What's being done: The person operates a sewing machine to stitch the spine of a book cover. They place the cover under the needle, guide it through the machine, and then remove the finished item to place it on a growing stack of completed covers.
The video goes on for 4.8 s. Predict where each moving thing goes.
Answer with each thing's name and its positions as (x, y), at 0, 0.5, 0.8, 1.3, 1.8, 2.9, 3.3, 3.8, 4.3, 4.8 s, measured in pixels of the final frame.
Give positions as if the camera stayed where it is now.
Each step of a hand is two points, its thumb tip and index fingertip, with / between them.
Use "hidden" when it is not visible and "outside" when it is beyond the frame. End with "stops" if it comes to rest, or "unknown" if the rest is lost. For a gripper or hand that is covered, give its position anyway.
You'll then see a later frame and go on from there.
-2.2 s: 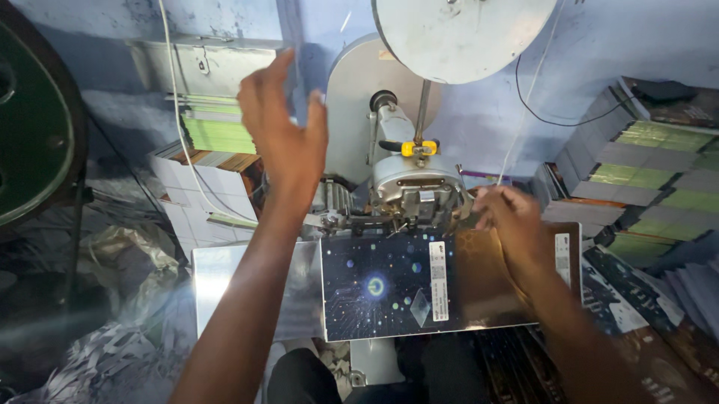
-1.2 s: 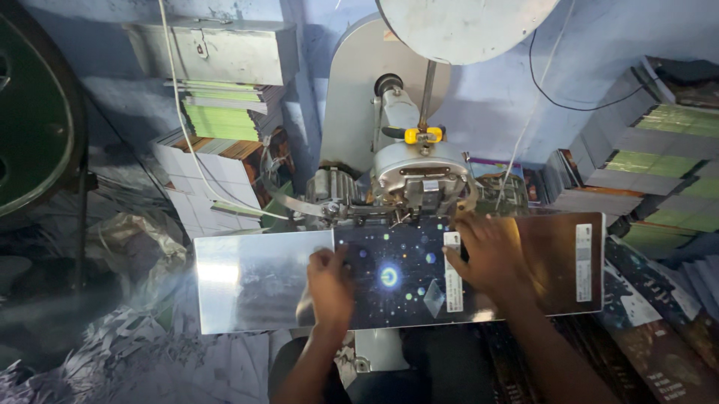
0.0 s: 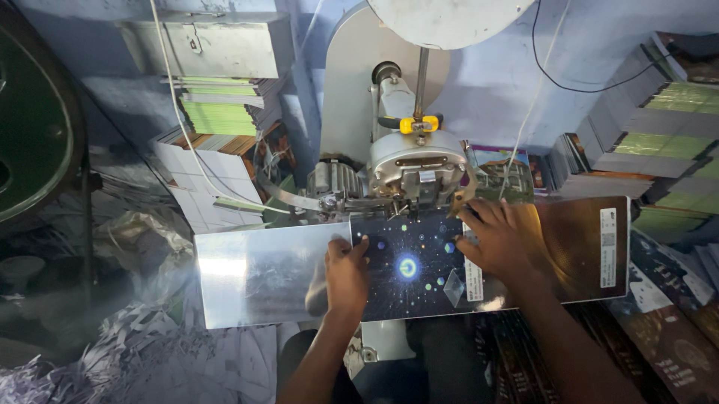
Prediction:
long blue and brown booklet: (490, 259) (502, 258) (510, 257) (519, 255) (529, 253) (534, 253) (552, 255) (597, 262) (682, 290) outside
left hand: (363, 261)/(366, 240) (376, 257)/(379, 237) (382, 265)/(384, 238) (393, 265)/(390, 234) (402, 264)/(398, 232) (406, 267)/(405, 234) (413, 275)/(410, 235) (413, 278)/(413, 237) (418, 282)/(415, 238) (420, 281)/(416, 239)
right hand: (458, 241)/(461, 211) (414, 241)/(425, 212) (419, 243)/(430, 212) (429, 242)/(438, 208) (440, 240)/(451, 214) (526, 245)/(510, 199) (542, 239)/(530, 210) (594, 239)/(588, 212) (699, 280)/(708, 266) outside

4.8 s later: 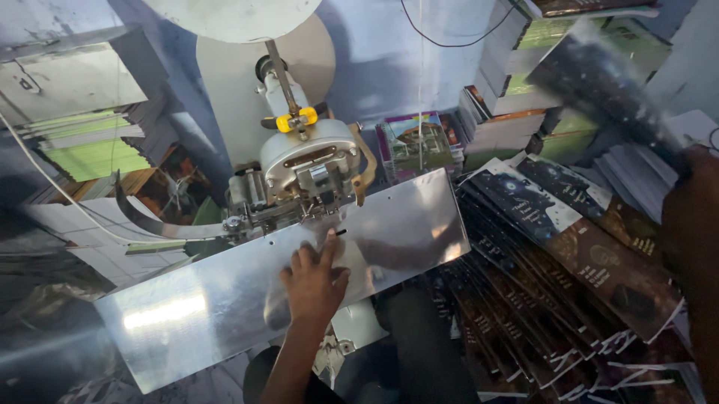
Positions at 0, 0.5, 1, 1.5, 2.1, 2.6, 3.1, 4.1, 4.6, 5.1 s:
long blue and brown booklet: (668, 157) (592, 234) (559, 232) (559, 232) (559, 232) (559, 232) (559, 232) hidden hidden hidden
left hand: (347, 275)/(331, 234) (347, 276)/(331, 235) (345, 277)/(331, 234) (309, 278)/(303, 274) (232, 299)/(231, 298) (173, 346)/(159, 352) outside outside outside outside
right hand: (664, 189)/(671, 168) (571, 253)/(565, 228) (502, 237)/(495, 201) (388, 255)/(374, 228) (278, 277)/(255, 262) (209, 284)/(189, 251) (197, 295)/(193, 246) (196, 299)/(189, 252) (192, 307)/(179, 263) outside/(116, 396)

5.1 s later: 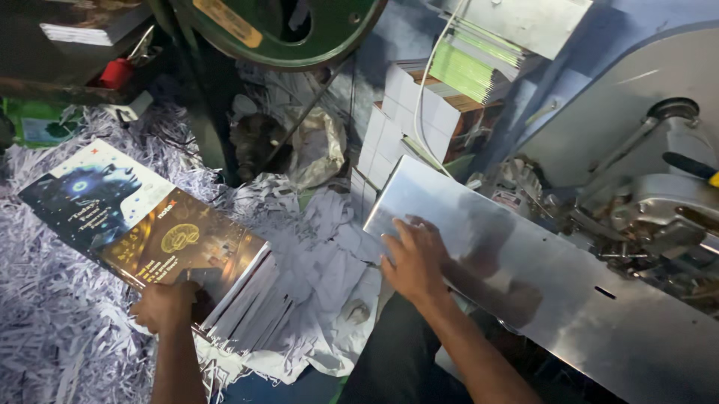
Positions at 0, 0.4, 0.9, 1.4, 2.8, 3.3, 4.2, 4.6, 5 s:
long blue and brown booklet: (137, 232) (137, 225) (136, 227) (173, 239) (239, 253) (234, 253) (252, 252) (270, 250) (304, 248)
left hand: (196, 286)/(161, 297) (196, 288)/(166, 298) (183, 286)/(173, 293) (237, 290)/(236, 273) (322, 229)/(328, 213) (327, 226)/(328, 217) (340, 219)/(342, 210) (324, 209)/(307, 203) (259, 167)/(246, 180)
right hand: (382, 257)/(384, 235) (365, 266)/(367, 248) (351, 280)/(351, 262) (303, 284)/(318, 267) (358, 273)/(366, 253) (357, 274)/(368, 250) (364, 279)/(358, 276) (401, 275)/(394, 277) (450, 285)/(439, 288)

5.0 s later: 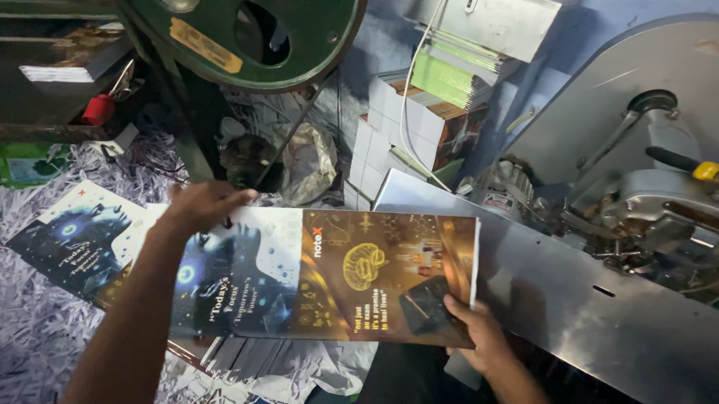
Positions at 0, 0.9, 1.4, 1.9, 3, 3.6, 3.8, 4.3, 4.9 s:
long blue and brown booklet: (301, 275) (333, 234) (327, 254) (332, 248) (324, 190) (364, 192) (372, 204) (381, 225) (415, 244)
left hand: (250, 194)/(238, 207) (110, 244)/(149, 208) (152, 215)/(147, 192) (157, 188)/(152, 164) (164, 83)/(158, 58) (254, 98)/(256, 81) (272, 116)/(274, 102) (288, 143)/(289, 124) (322, 165)/(328, 150)
right hand: (451, 299)/(440, 303) (491, 287)/(487, 288) (512, 279)/(485, 283) (529, 272)/(513, 281) (495, 265)/(484, 252) (511, 250)/(500, 236) (510, 248)/(499, 241) (513, 262)/(508, 276) (557, 282)/(558, 303)

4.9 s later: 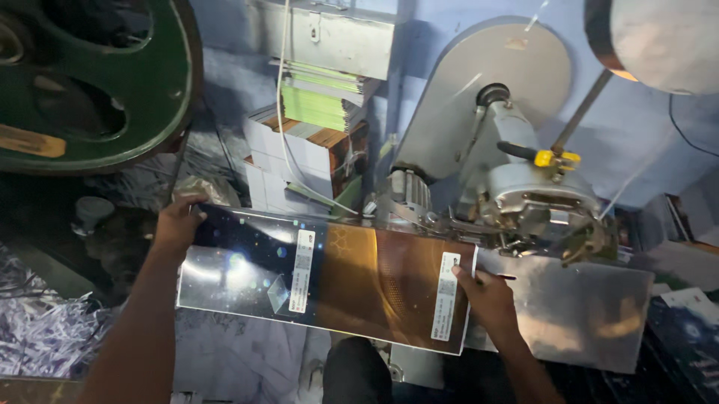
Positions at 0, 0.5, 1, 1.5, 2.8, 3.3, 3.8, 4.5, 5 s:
long blue and brown booklet: (322, 274) (350, 280) (368, 284) (379, 283) (416, 288) (428, 292) (444, 294) (475, 302) (489, 306)
left hand: (205, 217)/(207, 199) (232, 222)/(231, 204) (248, 226)/(250, 208) (258, 224)/(259, 206) (291, 231)/(291, 211) (302, 234)/(302, 213) (319, 236)/(319, 216) (343, 240)/(345, 224) (358, 247)/(349, 235)
right hand: (455, 271)/(464, 288) (485, 277)/(497, 297) (504, 280)/(528, 274) (512, 284)/(529, 252) (552, 287)/(566, 251) (566, 294)/(583, 260) (508, 280)/(523, 250) (528, 285)/(545, 260) (514, 283)/(527, 256)

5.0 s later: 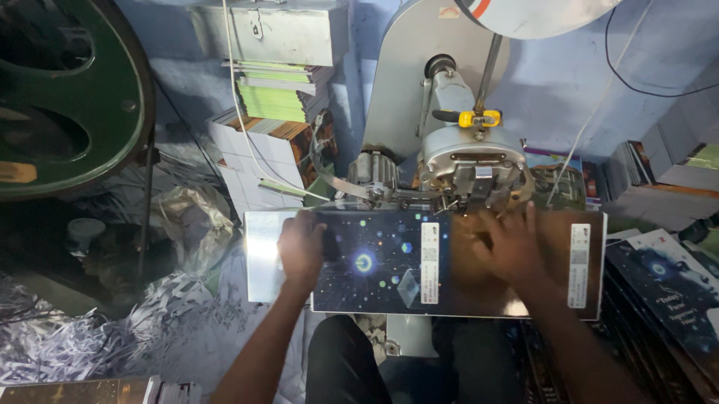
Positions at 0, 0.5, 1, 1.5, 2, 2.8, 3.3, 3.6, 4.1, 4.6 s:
long blue and brown booklet: (452, 264) (474, 263) (479, 264) (500, 265) (515, 263) (526, 262) (546, 263) (562, 261) (573, 262) (582, 261)
left hand: (322, 227)/(311, 217) (340, 230)/(342, 222) (343, 229)/(346, 224) (366, 233)/(368, 230) (381, 234)/(384, 228) (390, 234)/(393, 225) (400, 244)/(412, 224) (413, 242)/(426, 223) (425, 244)/(438, 227) (435, 247)/(444, 226)
right hand: (474, 240)/(486, 212) (481, 240)/(489, 205) (485, 239)/(494, 205) (462, 236)/(475, 207) (477, 239)/(492, 204) (481, 234)/(499, 207) (461, 234)/(477, 208) (476, 233)/(493, 204) (488, 233)/(507, 210) (501, 239)/(508, 205)

